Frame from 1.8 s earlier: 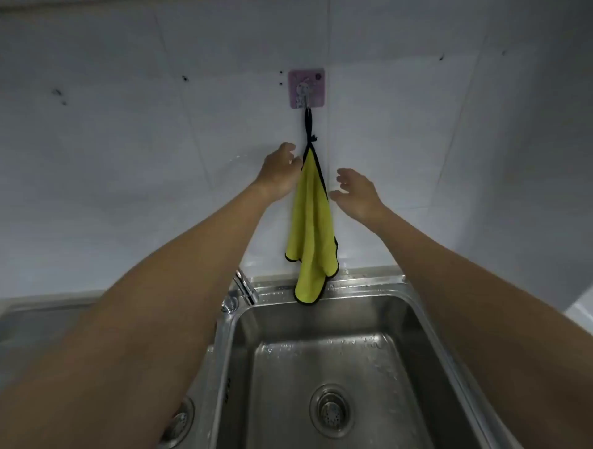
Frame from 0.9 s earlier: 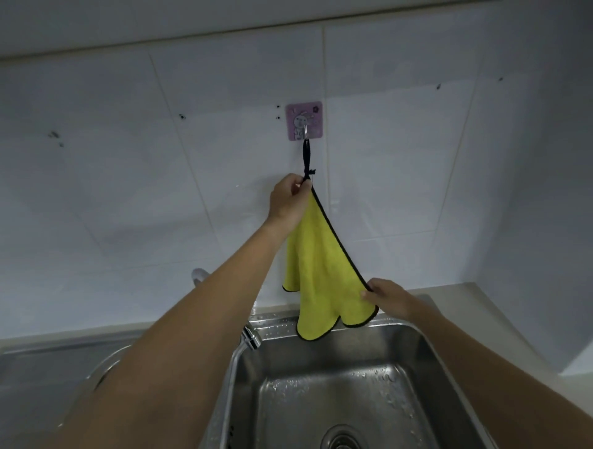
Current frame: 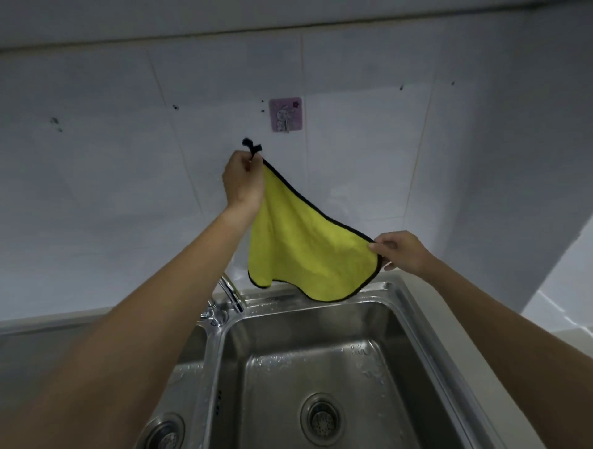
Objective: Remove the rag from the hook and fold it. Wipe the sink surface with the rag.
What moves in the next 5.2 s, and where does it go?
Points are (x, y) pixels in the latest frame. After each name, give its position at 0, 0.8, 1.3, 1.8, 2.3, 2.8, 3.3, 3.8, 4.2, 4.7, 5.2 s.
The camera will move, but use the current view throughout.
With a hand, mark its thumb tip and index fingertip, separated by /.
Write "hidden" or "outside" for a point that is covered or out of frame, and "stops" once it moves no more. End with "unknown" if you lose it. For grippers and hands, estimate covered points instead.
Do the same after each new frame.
yellow and dark gray rag: (301, 245) (334, 341) (321, 360) (318, 329) (337, 347) (333, 350) (311, 395) outside outside (209, 432) (219, 345)
left hand: (254, 154)/(258, 162) (336, 289)/(325, 277) (313, 304)/(323, 288) (267, 289)/(274, 283) (317, 365)/(311, 323) (299, 330)/(295, 314) (274, 356)/(266, 345) outside outside outside outside
right hand: (369, 245)/(371, 253) (345, 286)/(325, 279) (338, 357)/(321, 346) (339, 301)/(342, 309) (349, 342)/(335, 307) (361, 345)/(364, 335) (307, 382)/(303, 376) outside outside outside/(191, 424) (202, 372)/(216, 340)

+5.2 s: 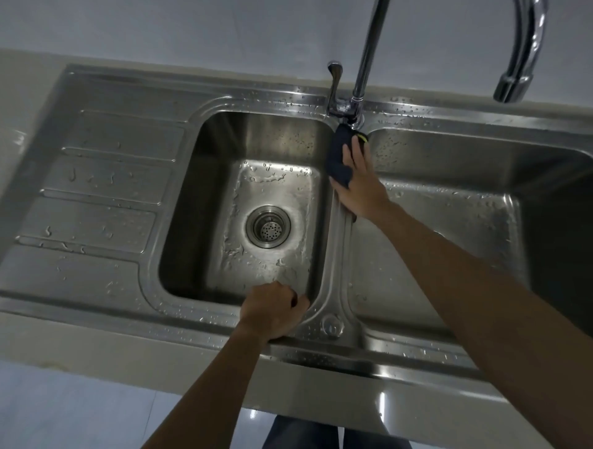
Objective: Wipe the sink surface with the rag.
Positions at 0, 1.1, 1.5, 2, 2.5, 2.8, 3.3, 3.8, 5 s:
yellow and dark gray rag: (344, 155) (349, 332) (422, 352) (439, 353) (557, 368) (465, 351) outside outside (498, 139)
left hand: (306, 291)/(284, 313) (294, 289)/(290, 307) (294, 290)/(287, 306) (323, 242)/(315, 248) (340, 240)/(324, 247) (335, 231)/(314, 238) (352, 197)/(327, 196) (347, 196)/(325, 201) (338, 200)/(324, 204)
right hand: (331, 180)/(348, 148) (348, 372)/(322, 332) (400, 377)/(390, 331) (408, 358)/(405, 330) (516, 356)/(510, 357) (433, 359)/(432, 339) outside/(583, 340) outside/(590, 220) (477, 130)/(523, 119)

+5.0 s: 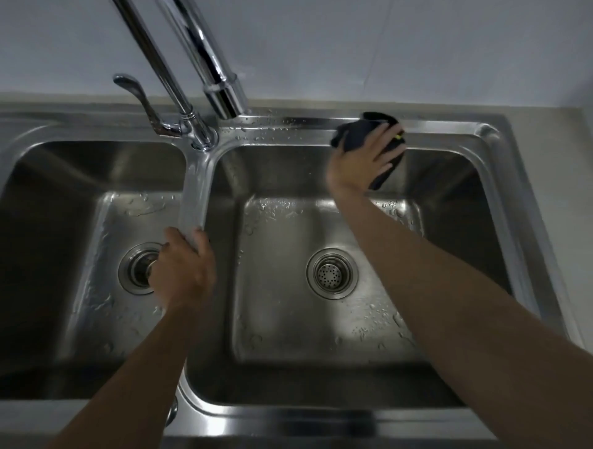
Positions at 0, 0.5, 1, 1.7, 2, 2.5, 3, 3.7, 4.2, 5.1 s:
yellow and dark gray rag: (367, 146) (390, 146) (295, 135) (340, 143) (251, 149) (181, 254) (159, 395) outside outside outside
left hand: (190, 235)/(180, 241) (191, 232)/(178, 243) (194, 227)/(182, 242) (195, 228)/(182, 238) (194, 227)/(184, 235) (76, 293)/(91, 292) outside outside outside outside
right hand: (343, 138)/(388, 123) (393, 175)/(402, 121) (266, 148)/(285, 100) (328, 162)/(347, 123) (246, 156)/(254, 137) (162, 275)/(176, 250) outside/(134, 404) outside outside outside

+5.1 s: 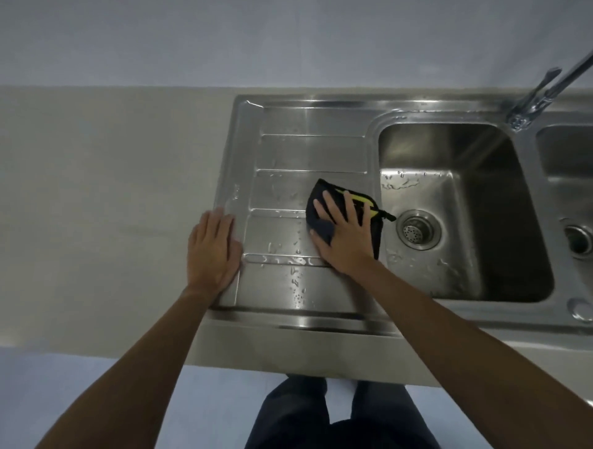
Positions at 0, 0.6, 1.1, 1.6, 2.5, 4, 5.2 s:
yellow and dark gray rag: (343, 215) (347, 228) (311, 242) (354, 168) (345, 146) (384, 119) (442, 210)
left hand: (235, 239)/(228, 219) (234, 240)/(227, 217) (233, 214)/(228, 205) (247, 186)/(232, 163) (238, 182)/(232, 163) (238, 183)/(233, 164) (434, 193)/(433, 213)
right hand: (314, 234)/(319, 207) (336, 255)/(322, 227) (298, 282)/(279, 246) (338, 183)/(344, 161) (324, 159)/(326, 136) (360, 128)/(386, 109) (450, 202)/(438, 195)

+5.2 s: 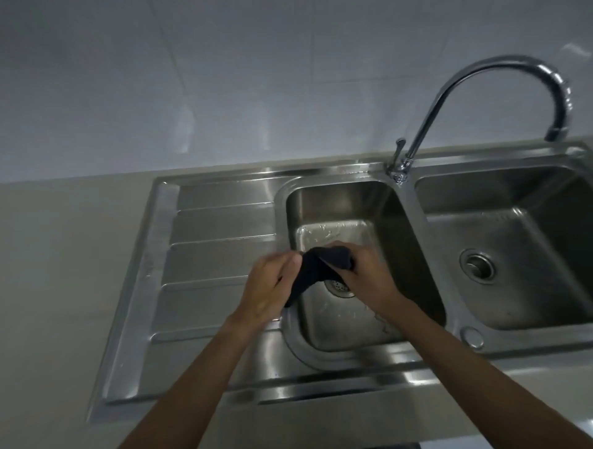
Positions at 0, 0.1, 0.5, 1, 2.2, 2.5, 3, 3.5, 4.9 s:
yellow and dark gray rag: (317, 266) (357, 262) (491, 259) (517, 249) (546, 241) (568, 224) (550, 239) (534, 231) (543, 229)
left hand: (300, 254)/(310, 270) (349, 262)/(346, 268) (473, 244)/(464, 255) (503, 224)/(506, 237) (527, 218)/(532, 216) (541, 249)/(554, 187) (500, 250)/(521, 237) (525, 234)/(518, 232) (523, 230)/(520, 217)
right hand: (323, 258)/(318, 252) (358, 251)/(356, 246) (500, 246)/(504, 245) (532, 273)/(531, 248) (553, 257)/(557, 257) (567, 247)/(565, 246) (562, 261)/(568, 258) (541, 228)/(537, 224) (556, 241)/(567, 234)

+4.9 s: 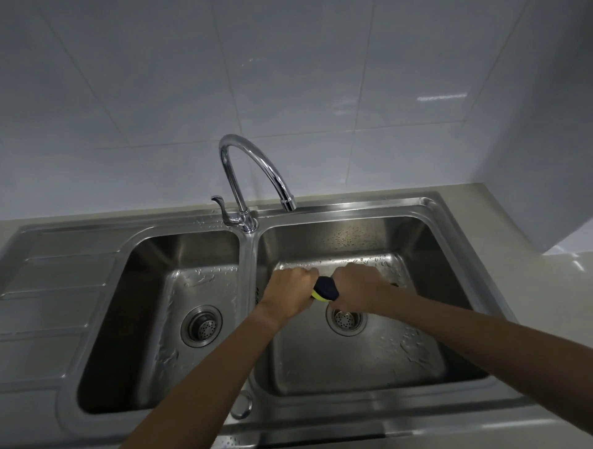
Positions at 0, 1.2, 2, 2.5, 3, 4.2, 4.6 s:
yellow and dark gray rag: (325, 289) (327, 278) (325, 274) (325, 275) (291, 320) (244, 250) (234, 336)
left hand: (310, 289)/(311, 275) (329, 296)/(324, 279) (318, 267)/(313, 257) (292, 264)/(300, 255) (259, 297)/(264, 286) (197, 385)/(192, 403) (194, 381)/(188, 405)
right hand: (332, 302)/(341, 295) (341, 276)/(339, 266) (324, 279)/(323, 268) (347, 254)/(341, 254) (283, 312)/(285, 316) (236, 270)/(240, 246) (221, 371)/(225, 338)

